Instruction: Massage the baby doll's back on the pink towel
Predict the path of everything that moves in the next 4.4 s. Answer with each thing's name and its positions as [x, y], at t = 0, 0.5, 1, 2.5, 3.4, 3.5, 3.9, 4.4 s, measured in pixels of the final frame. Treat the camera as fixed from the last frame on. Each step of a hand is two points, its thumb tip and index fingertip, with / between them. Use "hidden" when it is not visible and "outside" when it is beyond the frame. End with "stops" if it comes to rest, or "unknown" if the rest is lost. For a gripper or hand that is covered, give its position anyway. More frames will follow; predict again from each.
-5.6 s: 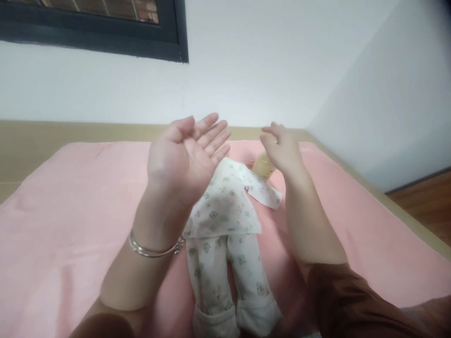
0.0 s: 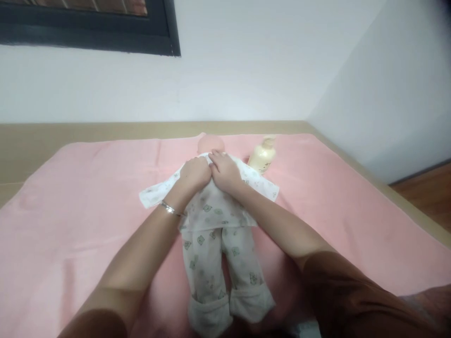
left hand: [205, 168]/[207, 170] [205, 166]/[208, 164] [200, 166]/[206, 159] [200, 167]/[206, 158] [216, 176]/[214, 163] [213, 173]/[212, 162] [206, 167]/[204, 160] [205, 164]/[206, 163]
right hand: [212, 163]/[207, 155] [213, 167]/[208, 157] [204, 182]/[201, 166] [211, 166]/[208, 154] [219, 160]/[221, 151] [217, 163]/[220, 155] [214, 170]/[217, 160] [214, 172]/[215, 168]

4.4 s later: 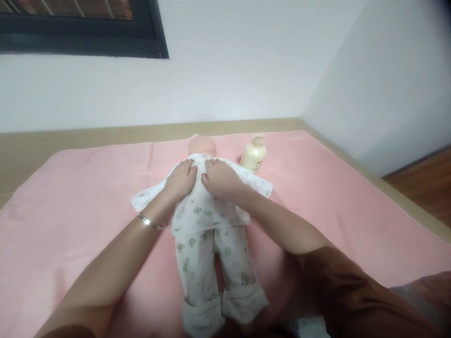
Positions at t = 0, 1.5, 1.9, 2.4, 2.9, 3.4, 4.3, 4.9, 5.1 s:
left hand: [195, 166]/[198, 165] [201, 176]/[200, 169] [194, 169]/[198, 172] [199, 174]/[199, 165] [194, 169]/[197, 165] [192, 170]/[195, 161] stops
right hand: [205, 173]/[207, 169] [208, 163]/[213, 164] [203, 172]/[205, 173] [206, 165]/[212, 160] [206, 176]/[203, 164] [206, 162]/[204, 145] [204, 168]/[200, 148] [200, 173]/[196, 160] [198, 181]/[192, 170]

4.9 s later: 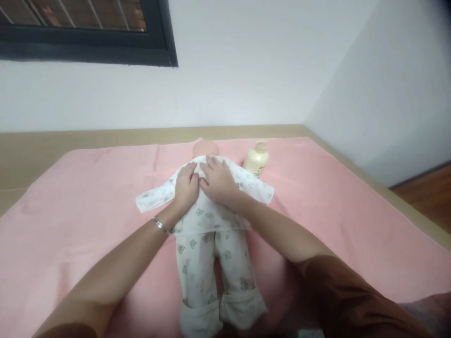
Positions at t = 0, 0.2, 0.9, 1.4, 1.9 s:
left hand: [195, 174]/[199, 164] [195, 173]/[198, 164] [238, 147]/[245, 145] [231, 127]/[258, 123] [193, 131]/[219, 122]
right hand: [203, 176]/[200, 163] [201, 184]/[196, 172] [242, 143]/[234, 126] [245, 133]/[243, 133] [245, 135]/[242, 142]

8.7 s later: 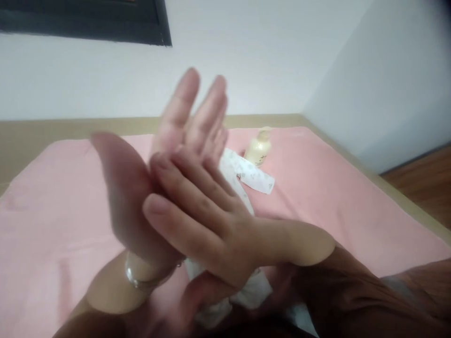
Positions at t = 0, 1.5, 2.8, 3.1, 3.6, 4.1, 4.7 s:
baby doll in white patterned pajamas: [231, 188] [214, 204] stops

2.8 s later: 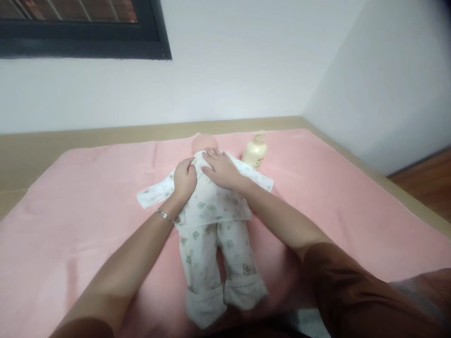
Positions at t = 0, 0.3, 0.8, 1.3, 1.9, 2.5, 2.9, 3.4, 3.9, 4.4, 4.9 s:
left hand: [192, 167]/[198, 159] [191, 167]/[197, 160] [191, 167]/[197, 159] [196, 164]/[195, 155] [199, 166]/[197, 158] [200, 166]/[201, 163] [203, 168]/[202, 166] [200, 168]/[202, 165] [205, 172]/[204, 163] [201, 166]/[203, 163] [200, 165]/[200, 158]
right hand: [202, 168]/[201, 155] [199, 181]/[195, 166] [202, 174]/[203, 160] [204, 166]/[208, 153] [204, 175]/[204, 162] [207, 169]/[210, 160] [209, 164]/[214, 162] [207, 171]/[209, 159] [211, 161]/[215, 157] [206, 170]/[211, 163] [207, 167]/[211, 154]

